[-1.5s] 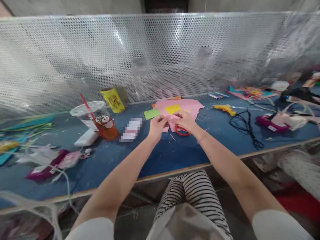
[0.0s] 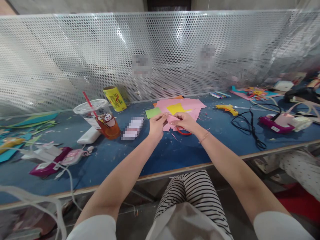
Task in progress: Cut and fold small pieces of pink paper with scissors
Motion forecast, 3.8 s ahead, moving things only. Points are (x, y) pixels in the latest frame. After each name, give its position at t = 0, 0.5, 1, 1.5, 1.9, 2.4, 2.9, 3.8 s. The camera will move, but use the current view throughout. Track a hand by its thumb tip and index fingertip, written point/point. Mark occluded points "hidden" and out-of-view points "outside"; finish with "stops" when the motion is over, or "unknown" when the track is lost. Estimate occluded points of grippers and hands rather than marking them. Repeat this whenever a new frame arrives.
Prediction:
right hand: (171, 123)/(173, 121) (171, 124)/(173, 122) (171, 124)/(173, 122) (171, 123)/(173, 122) (171, 123)/(173, 122) (174, 117)/(176, 111) (174, 116)/(176, 111) (173, 122)/(175, 111)

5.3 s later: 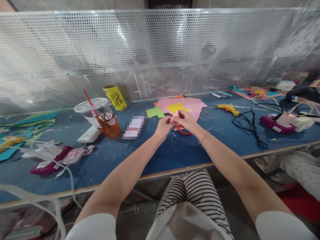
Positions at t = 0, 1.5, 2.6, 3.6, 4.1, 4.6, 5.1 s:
left hand: (178, 123)/(175, 122) (182, 125)/(177, 124) (184, 126)/(180, 125) (175, 118)/(171, 117) (170, 115)/(170, 117) stops
right hand: (173, 119)/(175, 119) (177, 113)/(175, 115) (184, 107)/(180, 112) (174, 118)/(174, 118) stops

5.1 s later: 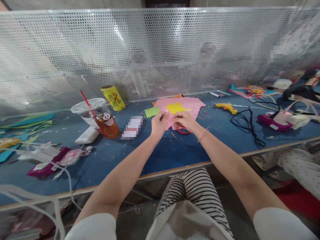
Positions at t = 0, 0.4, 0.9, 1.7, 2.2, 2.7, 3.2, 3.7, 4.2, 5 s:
small pink folded paper: (169, 119) (170, 120) (173, 119) (177, 119) (174, 122) (175, 121) (172, 117) (173, 121) (171, 117) (171, 116)
left hand: (168, 114)/(169, 117) (169, 116)/(169, 118) (173, 117)/(171, 121) (176, 118)/(174, 122) (175, 119)/(172, 123) (176, 124)/(173, 124) (170, 117)/(169, 116) (175, 119)/(173, 119) (169, 121)/(168, 111) (168, 120)/(168, 115)
right hand: (171, 119)/(171, 119) (172, 119)/(172, 119) (174, 116)/(175, 117) (180, 108)/(179, 112) (174, 116)/(176, 121) (174, 115)/(178, 119) (175, 116)/(178, 120) (172, 124)/(178, 122) (176, 118)/(176, 115) (178, 115)/(178, 112)

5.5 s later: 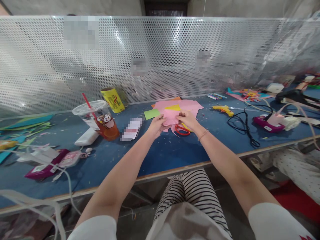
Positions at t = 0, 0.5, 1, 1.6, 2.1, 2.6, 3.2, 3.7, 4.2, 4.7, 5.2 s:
small pink folded paper: (170, 118) (171, 120) (171, 119) (170, 118) (171, 115) (169, 118) (165, 114) (164, 116) stops
left hand: (169, 119)/(168, 116) (168, 121)/(166, 118) (166, 120)/(166, 117) (169, 119)/(165, 113) (166, 116)/(163, 116) (168, 116)/(168, 116) (165, 115)/(165, 116) (161, 115)/(165, 113) (165, 113)/(167, 109) (166, 114)/(168, 111) (166, 114)/(167, 112)
right hand: (176, 118)/(178, 117) (177, 117)/(175, 115) (176, 118)/(174, 116) (178, 116)/(174, 114) (179, 113)/(176, 112) (176, 116)/(173, 114) (174, 119)/(168, 113) (171, 120)/(167, 112) (173, 120)/(168, 116) stops

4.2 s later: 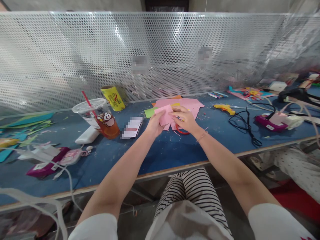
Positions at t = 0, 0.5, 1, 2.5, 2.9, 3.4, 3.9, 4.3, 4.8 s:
left hand: (166, 111)/(167, 107) (166, 113)/(168, 109) (167, 113)/(167, 111) (168, 115)/(170, 111) (168, 115)/(171, 112) (164, 116)/(170, 112) (168, 117)/(168, 111) (167, 117)/(166, 115) (168, 118)/(166, 115)

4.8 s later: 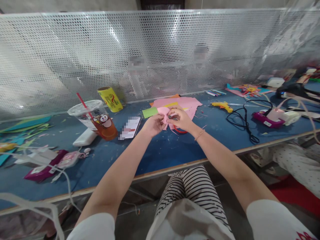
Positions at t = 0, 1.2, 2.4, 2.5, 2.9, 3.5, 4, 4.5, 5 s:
right hand: (167, 122)/(169, 117) (167, 120)/(168, 116) (168, 120)/(170, 116) (167, 121)/(169, 116) (168, 120)/(169, 115) (170, 113)/(172, 116) (173, 115)/(170, 108) (174, 116)/(170, 113) (173, 116)/(169, 116)

